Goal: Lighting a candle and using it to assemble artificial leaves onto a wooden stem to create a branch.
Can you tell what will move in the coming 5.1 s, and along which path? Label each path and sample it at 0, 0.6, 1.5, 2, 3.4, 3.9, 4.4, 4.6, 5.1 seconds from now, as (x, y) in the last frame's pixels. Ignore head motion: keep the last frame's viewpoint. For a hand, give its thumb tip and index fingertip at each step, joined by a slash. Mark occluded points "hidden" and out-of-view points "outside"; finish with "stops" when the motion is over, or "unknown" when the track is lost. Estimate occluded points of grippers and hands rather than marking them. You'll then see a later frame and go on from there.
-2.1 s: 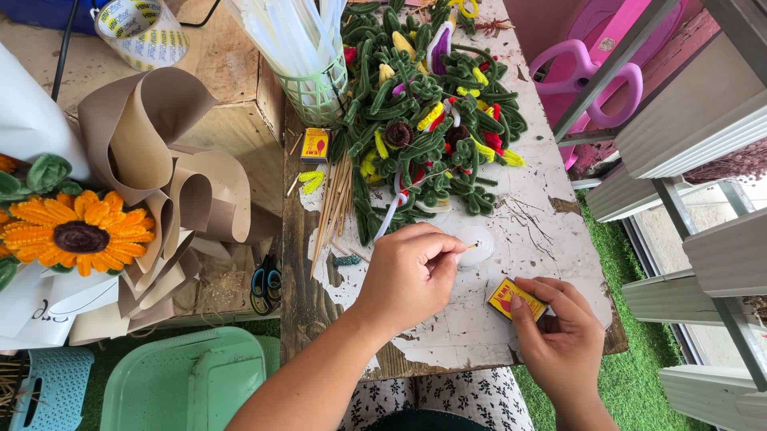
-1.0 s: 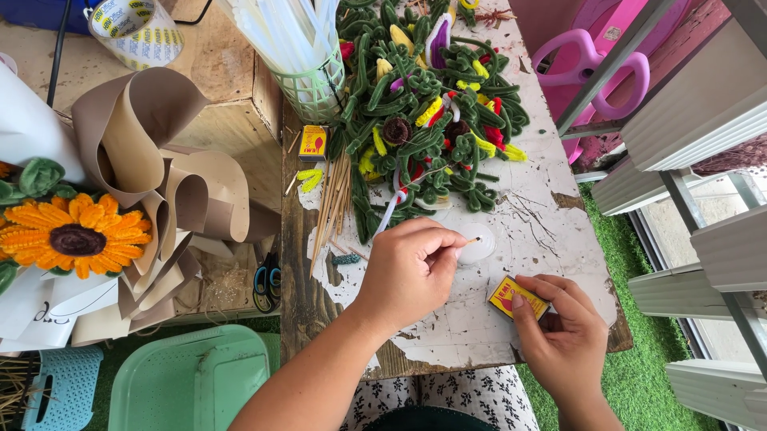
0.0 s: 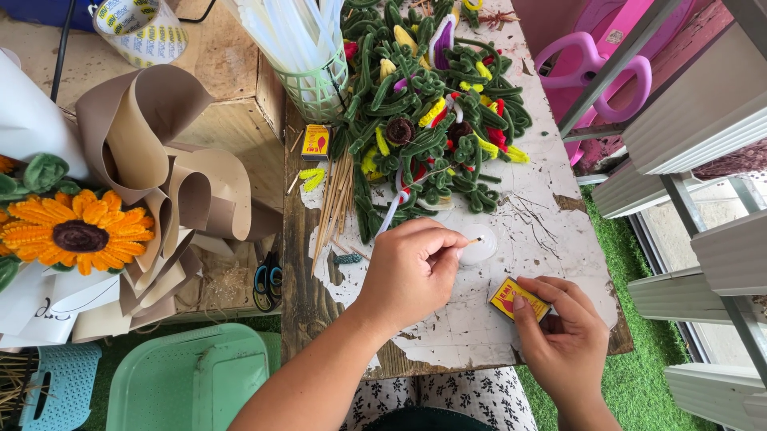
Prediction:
wooden matchstick: (472, 241) (472, 240) (466, 234) (417, 284) (414, 290) stops
long wooden skewer: hidden hidden hidden hidden (334, 201) (370, 329) (440, 393) (507, 367) (659, 392)
left hand: (459, 247)/(466, 244) (459, 244)/(466, 244) (450, 242)/(460, 239) (402, 306)/(407, 289) (329, 186)/(306, 195) (364, 340)/(372, 341) (473, 410)/(474, 405) (402, 283)/(418, 293) (394, 263)/(409, 252)
right hand: (518, 298)/(518, 284) (518, 298)/(519, 283) (517, 298)/(517, 283) (515, 300)/(516, 287) (519, 305)/(520, 294) (546, 320)/(548, 313) (492, 417)/(490, 364) (537, 398)/(525, 372) (696, 363)/(686, 368)

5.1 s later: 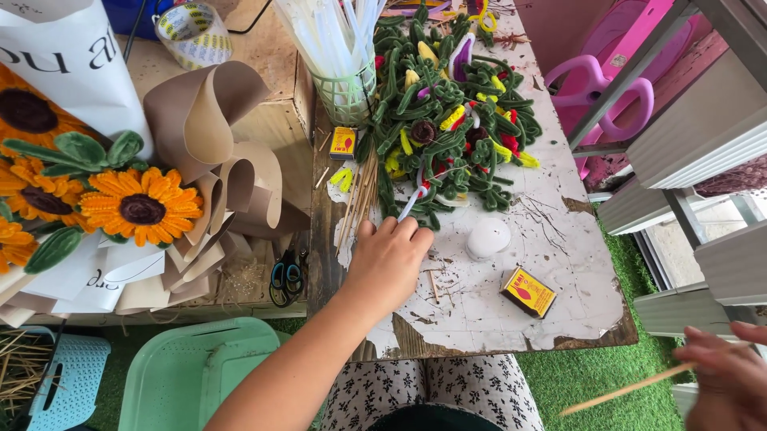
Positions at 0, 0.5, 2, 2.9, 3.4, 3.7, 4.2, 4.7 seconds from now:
yellow matchbox: (527, 292) (527, 292) (551, 266) (556, 259) stops
long wooden skewer: (659, 377) hidden (572, 311) stops
short translucent glue stick: hidden (395, 194) (488, 213) stops
left hand: (412, 250)/(427, 241) (393, 202)/(393, 202) (484, 194)/(496, 205) (486, 197)/(495, 207) (490, 200)/(496, 209) stops

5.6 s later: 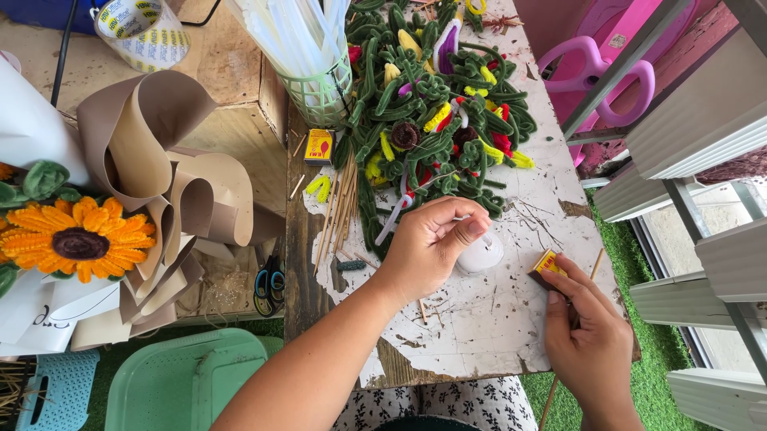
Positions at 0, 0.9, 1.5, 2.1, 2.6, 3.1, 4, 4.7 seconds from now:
long wooden skewer: (570, 334) (582, 334) (585, 336) (581, 336) (579, 336) (559, 367) (518, 376) (513, 377)
short translucent glue stick: (479, 232) (478, 230) (479, 231) (478, 230) (478, 230) (471, 232) (476, 315) (466, 337)
left hand: (482, 221)/(488, 226) (480, 220)/(488, 224) (481, 222)/(487, 227) (482, 224)/(487, 225) (481, 223)/(487, 224) (466, 227)/(475, 221) (484, 322)/(476, 310) (472, 355)/(463, 340)
right hand: (556, 295)/(545, 278) (591, 307)/(693, 309) (589, 304)/(644, 275) (576, 305)/(600, 278) (574, 306)/(597, 279) (547, 335)/(548, 325) (504, 361)/(502, 341) (497, 360)/(492, 342)

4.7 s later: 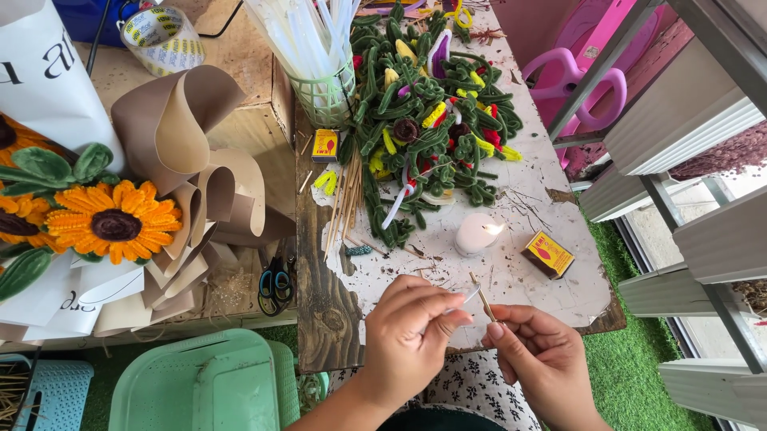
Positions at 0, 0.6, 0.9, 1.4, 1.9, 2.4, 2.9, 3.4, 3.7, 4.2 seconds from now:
long wooden skewer: (508, 344) (535, 355) (540, 352) (541, 353) (527, 350) (522, 343) (525, 340) (531, 338) (540, 334) (550, 338)
short translucent glue stick: (465, 297) (355, 224) (348, 207) (365, 194) (316, 187) (389, 234) (440, 262) (437, 254) (441, 260) (421, 238)
green pipe-cleaner leaf: hidden hidden hidden (388, 227) (368, 216) (442, 280) (463, 287) (468, 285) stops
left hand: (471, 314)/(463, 298) (352, 237)/(345, 221) (348, 212)/(347, 238) (388, 231)/(360, 215) (345, 217)/(325, 211) (420, 262)/(389, 262) (454, 274)/(443, 265) (454, 265)/(432, 272) (457, 267)/(443, 271) (456, 268)/(425, 261)
right hand: (494, 329)/(489, 315) (528, 339)/(520, 322) (534, 337)/(529, 322) (533, 337)/(528, 323) (510, 327)/(502, 318) (495, 327)/(486, 312) (485, 318)/(486, 318) (490, 314)/(497, 305) (491, 313)/(498, 304) (500, 316)/(500, 305)

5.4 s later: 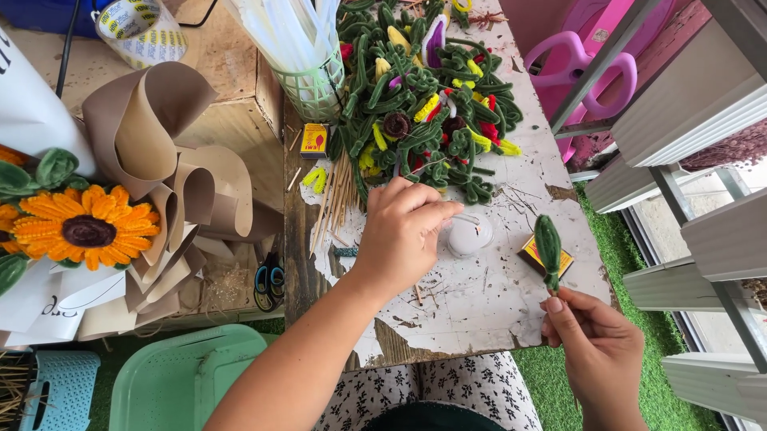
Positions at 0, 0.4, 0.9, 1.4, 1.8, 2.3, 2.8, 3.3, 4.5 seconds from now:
long wooden skewer: (567, 347) (564, 345) (562, 342) (565, 335) (551, 347) (535, 356) stops
short translucent glue stick: (464, 217) (466, 218) (466, 219) (468, 218) (511, 275) (506, 311) (510, 315) (512, 312) (505, 310)
green pipe-cleaner leaf: (548, 247) (542, 246) (540, 244) (577, 233) (555, 220) (514, 217) stops
left hand: (435, 222)/(459, 207) (441, 219)/(464, 210) (442, 219)/(464, 211) (444, 220)/(464, 213) (487, 274)/(504, 271) (496, 325)/(506, 313) (502, 330)/(509, 320) (508, 332)/(517, 321) (488, 327)/(501, 319)
right hand: (550, 304)/(551, 293) (545, 304)/(548, 292) (542, 302)/(546, 290) (564, 298)/(562, 281) (557, 327)/(559, 283) (537, 323)/(529, 314) stops

